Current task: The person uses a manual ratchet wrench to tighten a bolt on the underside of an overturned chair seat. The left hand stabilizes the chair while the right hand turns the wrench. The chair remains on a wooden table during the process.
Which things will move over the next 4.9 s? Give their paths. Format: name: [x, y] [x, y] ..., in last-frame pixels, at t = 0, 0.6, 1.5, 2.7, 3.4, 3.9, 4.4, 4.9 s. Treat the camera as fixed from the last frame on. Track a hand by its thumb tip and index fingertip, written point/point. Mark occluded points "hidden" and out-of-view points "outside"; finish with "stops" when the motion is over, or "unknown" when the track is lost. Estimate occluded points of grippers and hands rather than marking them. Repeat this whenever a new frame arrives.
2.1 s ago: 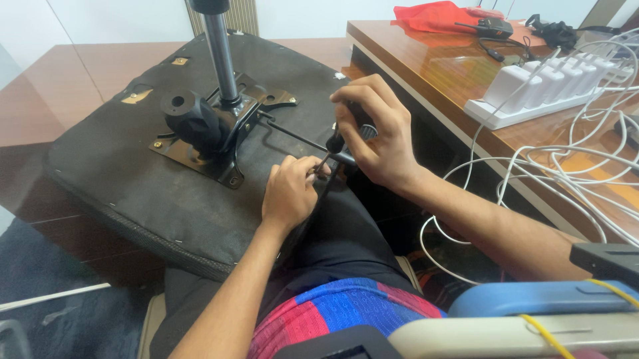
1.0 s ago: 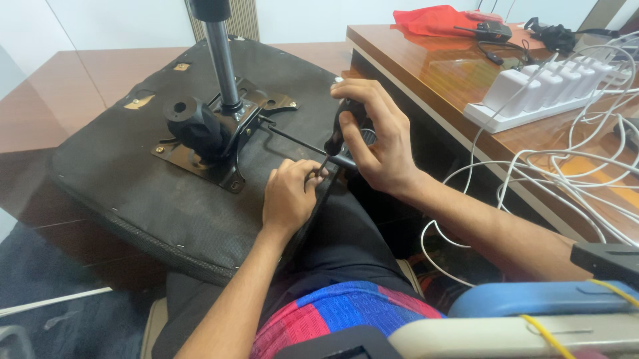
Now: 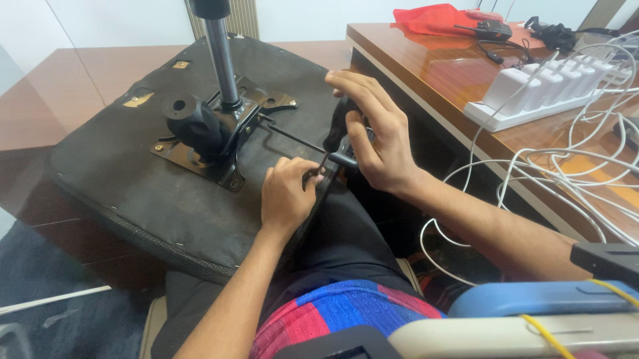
right hand: [355, 118]/[330, 80] [340, 113]/[337, 104] [341, 115]/[336, 99] [332, 117]/[337, 110] [361, 126]/[335, 91] [344, 120]/[337, 100] [354, 127]/[337, 104] [357, 122]/[342, 97]

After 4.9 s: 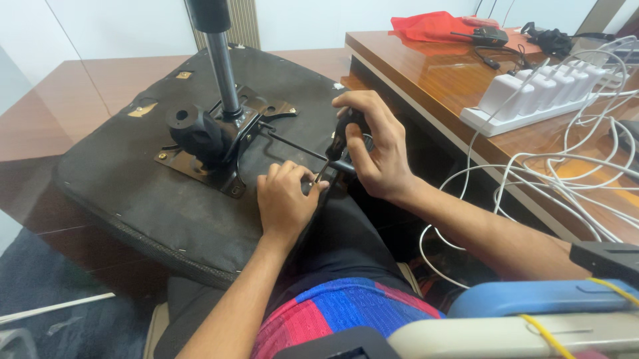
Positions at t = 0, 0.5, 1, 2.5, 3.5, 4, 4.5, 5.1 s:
right hand: [354, 129]/[339, 105] [341, 130]/[334, 116] [348, 140]/[337, 113] [361, 142]/[336, 109] [357, 144]/[333, 114] [343, 134]/[336, 111] [351, 141]/[335, 108] [331, 132]/[334, 112]

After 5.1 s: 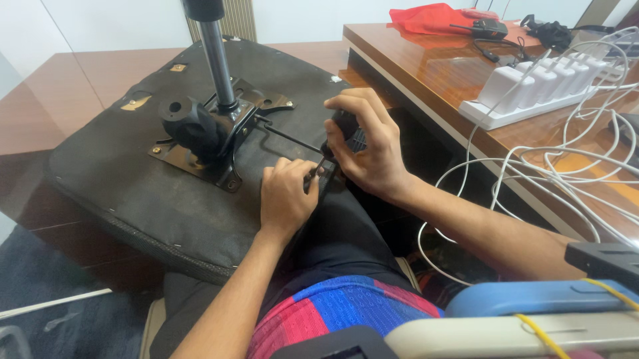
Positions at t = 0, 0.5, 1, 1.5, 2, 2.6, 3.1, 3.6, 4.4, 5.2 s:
right hand: [329, 125]/[332, 104] [351, 135]/[330, 95] [332, 124]/[334, 102] [348, 135]/[332, 102] [331, 127]/[327, 106] [349, 140]/[331, 111] [346, 133]/[327, 99] [325, 131]/[324, 112] [328, 132]/[318, 110] [351, 132]/[324, 92]

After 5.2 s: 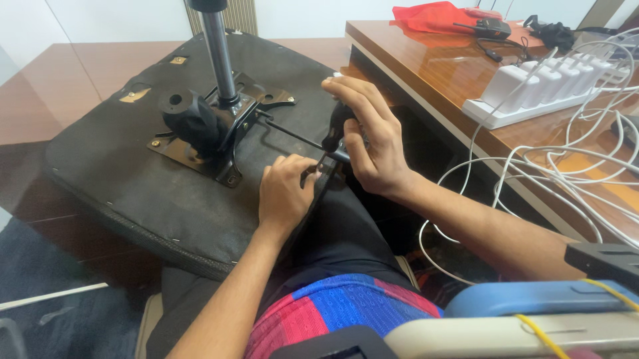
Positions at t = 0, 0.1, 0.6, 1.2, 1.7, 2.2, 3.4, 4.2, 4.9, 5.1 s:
right hand: [357, 128]/[330, 88] [353, 127]/[330, 91] [340, 127]/[330, 100] [343, 123]/[331, 91] [332, 122]/[331, 103] [357, 131]/[330, 93] [345, 128]/[326, 94] [351, 128]/[331, 91] [340, 121]/[329, 93] [343, 123]/[329, 93]

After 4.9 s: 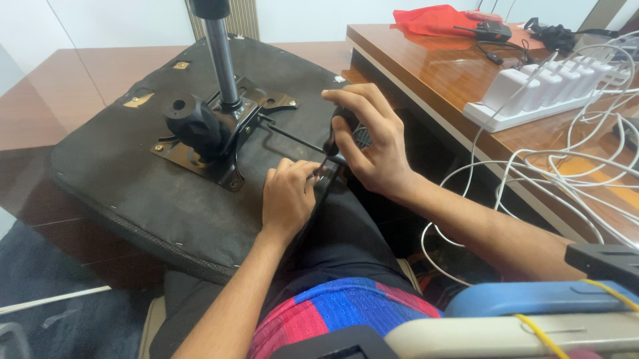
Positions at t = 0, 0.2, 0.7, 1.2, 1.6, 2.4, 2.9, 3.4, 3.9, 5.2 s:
right hand: [340, 123]/[329, 96] [343, 125]/[329, 96] [354, 126]/[329, 90] [336, 121]/[330, 105] [350, 129]/[332, 111] [337, 121]/[329, 106] [356, 130]/[327, 97] [333, 123]/[326, 102] [349, 132]/[327, 103] [350, 126]/[327, 83]

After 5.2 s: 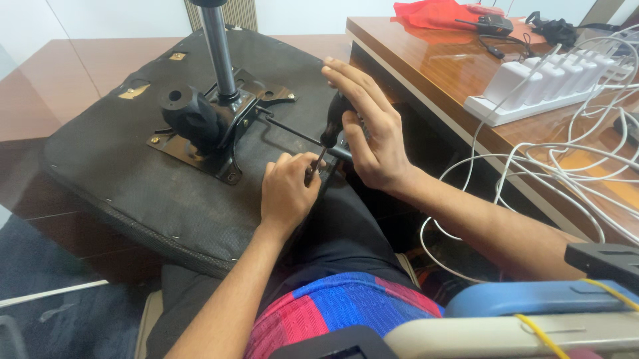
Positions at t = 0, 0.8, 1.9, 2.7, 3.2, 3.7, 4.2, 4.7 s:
right hand: [351, 119]/[328, 74] [333, 114]/[328, 100] [334, 114]/[329, 90] [352, 117]/[324, 79] [345, 118]/[324, 82] [332, 115]/[324, 95] [349, 119]/[325, 88] [333, 115]/[328, 93]

